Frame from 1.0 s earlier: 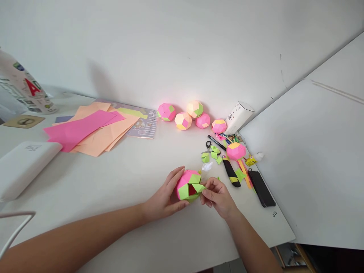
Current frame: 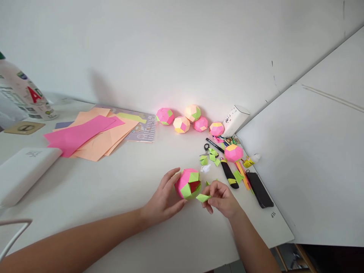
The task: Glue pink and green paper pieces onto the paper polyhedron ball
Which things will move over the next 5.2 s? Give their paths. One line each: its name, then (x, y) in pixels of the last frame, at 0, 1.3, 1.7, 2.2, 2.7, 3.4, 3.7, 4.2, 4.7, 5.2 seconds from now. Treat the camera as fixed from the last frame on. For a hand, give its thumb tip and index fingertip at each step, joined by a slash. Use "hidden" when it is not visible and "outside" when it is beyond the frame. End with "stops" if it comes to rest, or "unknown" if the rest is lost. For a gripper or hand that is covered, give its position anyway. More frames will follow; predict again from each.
folded green paper piece: (202, 198) (192, 233) (190, 229) (189, 231) (189, 230) (188, 230) (188, 231) (188, 230) (189, 227) (189, 227)
translucent white glue bottle: (205, 169) (221, 171) (235, 192) (219, 204) (215, 204) (215, 207) (217, 217) (218, 222) (215, 203) (214, 200)
left hand: (183, 198)/(184, 175) (197, 239)/(188, 234) (193, 233)/(187, 230) (194, 226)/(189, 233) (195, 224)/(189, 233) (195, 224)/(189, 232) (195, 224)/(189, 234) (195, 223)/(190, 234) (194, 221)/(191, 231) (195, 221)/(189, 230)
right hand: (209, 201)/(213, 198) (214, 178)/(216, 167) (241, 199)/(236, 186) (217, 214)/(219, 200) (211, 213)/(214, 199) (212, 218)/(216, 203) (211, 233)/(218, 215) (212, 240)/(220, 223) (212, 213)/(217, 198) (211, 205)/(216, 194)

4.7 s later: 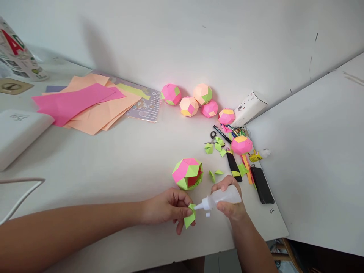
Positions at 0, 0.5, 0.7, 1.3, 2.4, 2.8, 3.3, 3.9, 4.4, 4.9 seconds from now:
translucent white glue bottle: (222, 198) (221, 194) (221, 194) (220, 194) (219, 193) (219, 193) (219, 195) (219, 189) (218, 196) (219, 184)
left hand: (197, 212)/(191, 219) (197, 212)/(189, 218) (197, 212)/(190, 218) (197, 213)/(189, 219) (196, 212)/(189, 219) (196, 211)/(189, 217) (195, 211)/(189, 218) (196, 213)/(188, 218) (195, 213)/(188, 219) (186, 224)/(192, 229)
right hand: (217, 207)/(223, 191) (217, 198)/(221, 186) (217, 198)/(221, 187) (216, 196)/(221, 185) (219, 200)/(220, 187) (219, 200)/(219, 188) (220, 201)/(218, 188) (220, 195)/(218, 184) (222, 203)/(218, 189) (215, 188)/(219, 179)

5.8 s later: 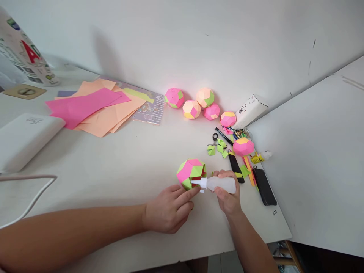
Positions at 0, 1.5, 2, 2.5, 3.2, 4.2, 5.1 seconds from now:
translucent white glue bottle: (220, 184) (220, 185) (219, 184) (220, 184) (221, 178) (228, 167) (225, 159)
left hand: (187, 207)/(189, 210) (186, 208)/(188, 209) (186, 207)/(188, 209) (187, 208)/(188, 209) (187, 207)/(190, 209) (187, 208)/(191, 211) (192, 204)/(197, 210)
right hand: (216, 187)/(220, 180) (218, 186)/(222, 180) (216, 184)/(220, 178) (217, 185)/(219, 178) (221, 175)/(221, 172) (238, 171)/(229, 169) (230, 172)/(238, 163)

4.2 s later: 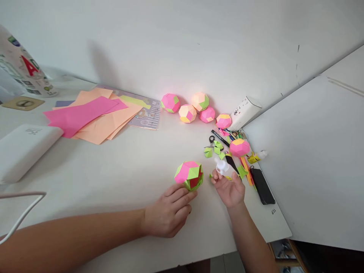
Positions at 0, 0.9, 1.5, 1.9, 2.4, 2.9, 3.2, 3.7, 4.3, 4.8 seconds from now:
pink and green paper ball with an opening: (189, 175) (189, 175) (189, 175) (190, 177) (189, 179) (190, 183) stops
folded green paper piece: hidden (195, 204) (198, 196) (203, 176) (204, 182) (202, 188) (199, 186) stops
translucent white glue bottle: (224, 168) (221, 160) stops
small folded green paper piece: hidden (234, 177) (227, 174) stops
left hand: (185, 211)/(189, 213) (189, 206)/(194, 211) (187, 200)/(192, 196) (186, 198)/(190, 161) (188, 196)/(192, 164) (189, 199)/(194, 168) stops
right hand: (233, 171)/(225, 170) (227, 172)/(234, 164) (202, 197)/(201, 198) (206, 178)/(204, 177) (207, 181)/(204, 184) (207, 187)/(206, 191) (204, 185)/(203, 189) stops

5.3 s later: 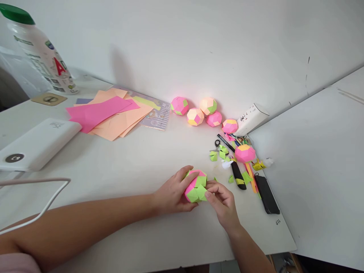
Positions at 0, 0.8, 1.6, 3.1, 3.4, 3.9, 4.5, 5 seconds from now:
pink and green paper ball with an opening: (196, 187) (195, 187) (195, 188) (196, 187) (195, 189) (195, 190) (192, 193) (195, 200)
folded green paper piece: (201, 193) (202, 197) (203, 198) (202, 192) (200, 193) (200, 195) (198, 198) (200, 202)
left hand: (195, 202)/(201, 173) (195, 203)/(200, 172) (196, 203)/(200, 173) (196, 204)/(203, 176) (195, 205)/(203, 177) (195, 207)/(203, 180) (197, 211)/(203, 181) (199, 221)/(210, 191)
right hand: (206, 191)/(206, 197) (205, 193)/(207, 200) (205, 193)/(207, 201) (206, 189)/(204, 191) (202, 194)/(203, 197) (203, 193)/(206, 200) (200, 198)/(204, 204) (201, 198)/(203, 204)

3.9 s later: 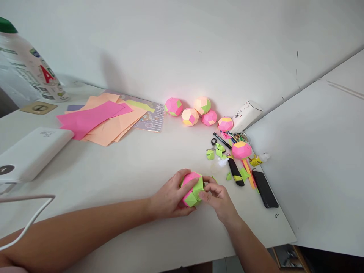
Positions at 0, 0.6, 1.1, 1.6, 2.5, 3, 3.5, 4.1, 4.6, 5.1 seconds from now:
pink and green paper ball with an opening: (192, 190) (189, 192) (191, 199) stops
folded green paper piece: (197, 193) (195, 197) (197, 201) stops
left hand: (193, 206)/(200, 179) (194, 210)/(199, 180) (196, 219)/(206, 189) (196, 218)/(206, 189) (195, 218)/(206, 190) (194, 220)/(200, 193) (196, 219)/(202, 195) (193, 209)/(202, 190) (194, 206)/(202, 194) (195, 219)/(205, 189)
right hand: (199, 192)/(203, 199) (197, 196)/(201, 202) (198, 197)/(200, 203) (198, 197)/(201, 204) (197, 197)/(199, 203) (197, 197)/(200, 204) (195, 199)/(200, 205) (195, 201)/(202, 208) (195, 201)/(202, 208) (194, 202)/(198, 209)

